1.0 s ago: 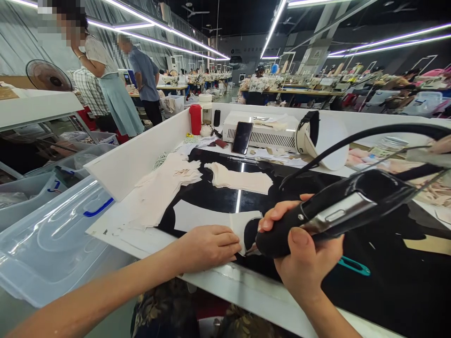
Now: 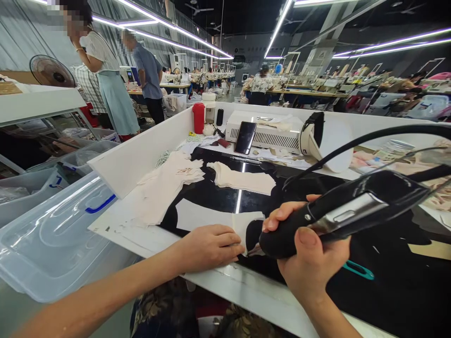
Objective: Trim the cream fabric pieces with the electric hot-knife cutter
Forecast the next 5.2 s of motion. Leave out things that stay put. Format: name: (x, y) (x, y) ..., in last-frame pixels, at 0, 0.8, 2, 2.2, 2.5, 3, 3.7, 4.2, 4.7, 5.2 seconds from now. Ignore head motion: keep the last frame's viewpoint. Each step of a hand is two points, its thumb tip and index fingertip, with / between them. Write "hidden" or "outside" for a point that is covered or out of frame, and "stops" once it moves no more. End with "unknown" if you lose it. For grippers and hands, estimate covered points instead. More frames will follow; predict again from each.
black electric hot-knife cutter: (340, 211) (339, 208) (330, 210) (328, 210) (327, 210) (328, 211) (330, 209) (320, 210) (340, 203) (340, 186)
left hand: (239, 255)/(242, 250) (237, 255)/(242, 251) (236, 255)/(242, 248) (233, 250)/(241, 243) (231, 247)/(240, 244) (237, 255)/(244, 254) (235, 255)/(243, 254) (235, 255)/(244, 253) (234, 260)/(242, 260) (246, 249)/(250, 246)
right hand: (295, 220)/(310, 202) (294, 215)/(308, 199) (285, 218)/(299, 211) (283, 216)/(297, 209) (279, 217)/(297, 210) (280, 217)/(298, 209) (283, 215)/(301, 203) (275, 211)/(294, 205) (297, 203)/(312, 197) (305, 183)/(318, 189)

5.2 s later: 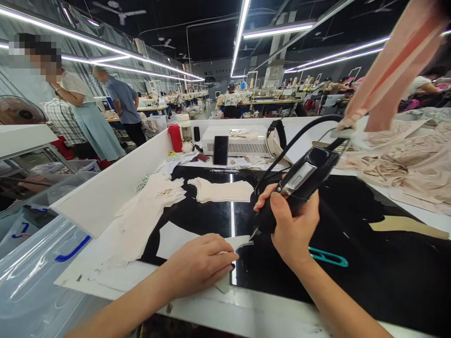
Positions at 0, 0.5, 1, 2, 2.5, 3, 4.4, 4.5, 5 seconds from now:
black electric hot-knife cutter: (295, 189) (288, 186) (288, 186) (286, 185) (292, 188) (295, 190) (297, 187) (296, 185) (284, 188)
left hand: (234, 266)/(239, 262) (244, 255)/(247, 243) (241, 252)/(244, 241) (243, 251)/(244, 241) (241, 252)/(243, 240) (235, 252)/(239, 247) stops
right hand: (267, 190)/(281, 193) (260, 190)/(276, 188) (260, 190)/(276, 188) (259, 189)/(275, 186) (262, 194)/(278, 189) (265, 196)/(281, 193) (267, 192)/(284, 192) (265, 191)/(281, 189) (257, 193)/(269, 191)

